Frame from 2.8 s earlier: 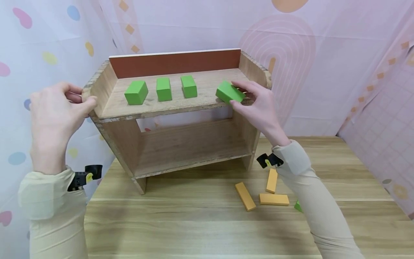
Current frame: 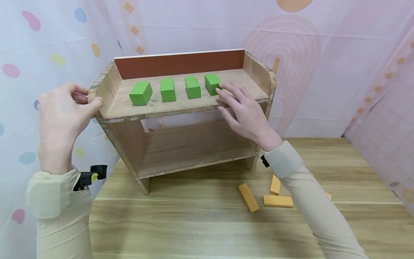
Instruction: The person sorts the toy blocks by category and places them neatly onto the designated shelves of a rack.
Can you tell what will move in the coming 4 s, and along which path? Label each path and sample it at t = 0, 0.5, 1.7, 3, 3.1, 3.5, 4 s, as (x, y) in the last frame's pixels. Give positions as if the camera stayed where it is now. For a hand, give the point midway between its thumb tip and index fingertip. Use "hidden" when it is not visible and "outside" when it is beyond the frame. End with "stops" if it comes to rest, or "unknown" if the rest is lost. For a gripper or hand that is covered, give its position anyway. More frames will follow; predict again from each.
green rectangular block: (306, 206) (306, 206) (306, 206) (302, 202) (302, 202) (300, 198) (295, 177)
right hand: (209, 100) (233, 116) (296, 178) (296, 199) (296, 199) (295, 195) (289, 176)

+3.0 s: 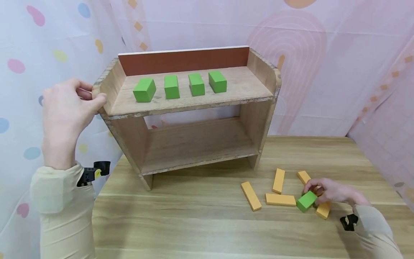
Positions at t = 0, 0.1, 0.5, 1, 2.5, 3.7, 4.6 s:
green rectangular block: (307, 201) (306, 201) (304, 198) (299, 177) (263, 96) (245, 85) (238, 79)
right hand: (299, 198) (299, 198) (298, 194) (292, 175) (258, 96) (237, 92) (224, 87)

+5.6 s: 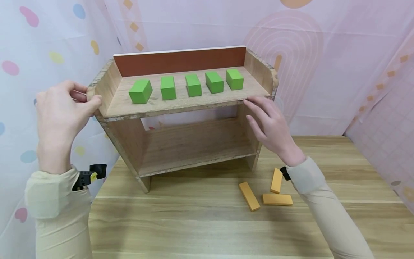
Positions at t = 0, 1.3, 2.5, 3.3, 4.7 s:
flat orange block: (249, 196) (249, 196) (247, 197) (235, 181) (193, 158)
right hand: (236, 109) (239, 185) (237, 197) (226, 182) (186, 162)

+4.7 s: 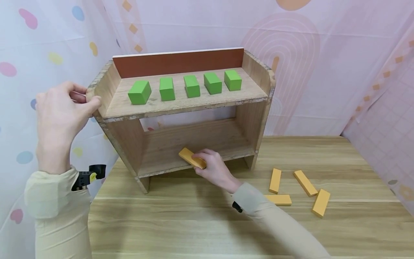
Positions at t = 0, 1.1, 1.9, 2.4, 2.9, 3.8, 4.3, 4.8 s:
flat orange block: (192, 158) (183, 158) (172, 155) (169, 154) (164, 152) stops
right hand: (185, 162) (175, 165) (167, 168) (163, 168) (158, 168) (173, 167) (208, 178) (245, 191)

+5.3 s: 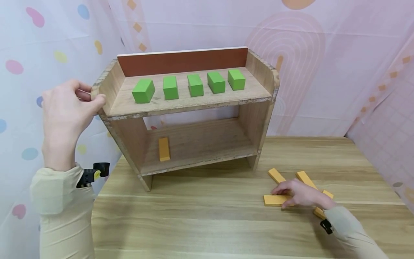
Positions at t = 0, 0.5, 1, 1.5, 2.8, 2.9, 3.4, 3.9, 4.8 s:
flat orange block: (278, 201) (274, 199) (270, 195) (258, 184) (221, 158) (219, 158) (210, 156) (204, 153) (190, 151)
right hand: (265, 199) (262, 199) (257, 195) (245, 185) (212, 160) (210, 159) (201, 156) (197, 157) (187, 164)

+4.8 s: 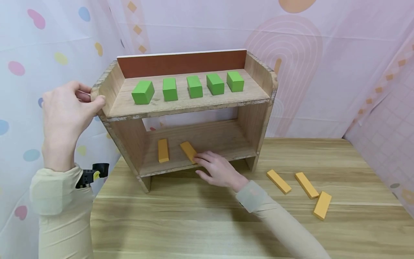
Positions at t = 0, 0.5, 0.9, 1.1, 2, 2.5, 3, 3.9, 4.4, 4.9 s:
flat orange block: (190, 152) (184, 149) stops
right hand: (186, 165) (176, 166) (172, 166) (172, 165) (193, 166) (222, 164) (251, 169) (266, 179) stops

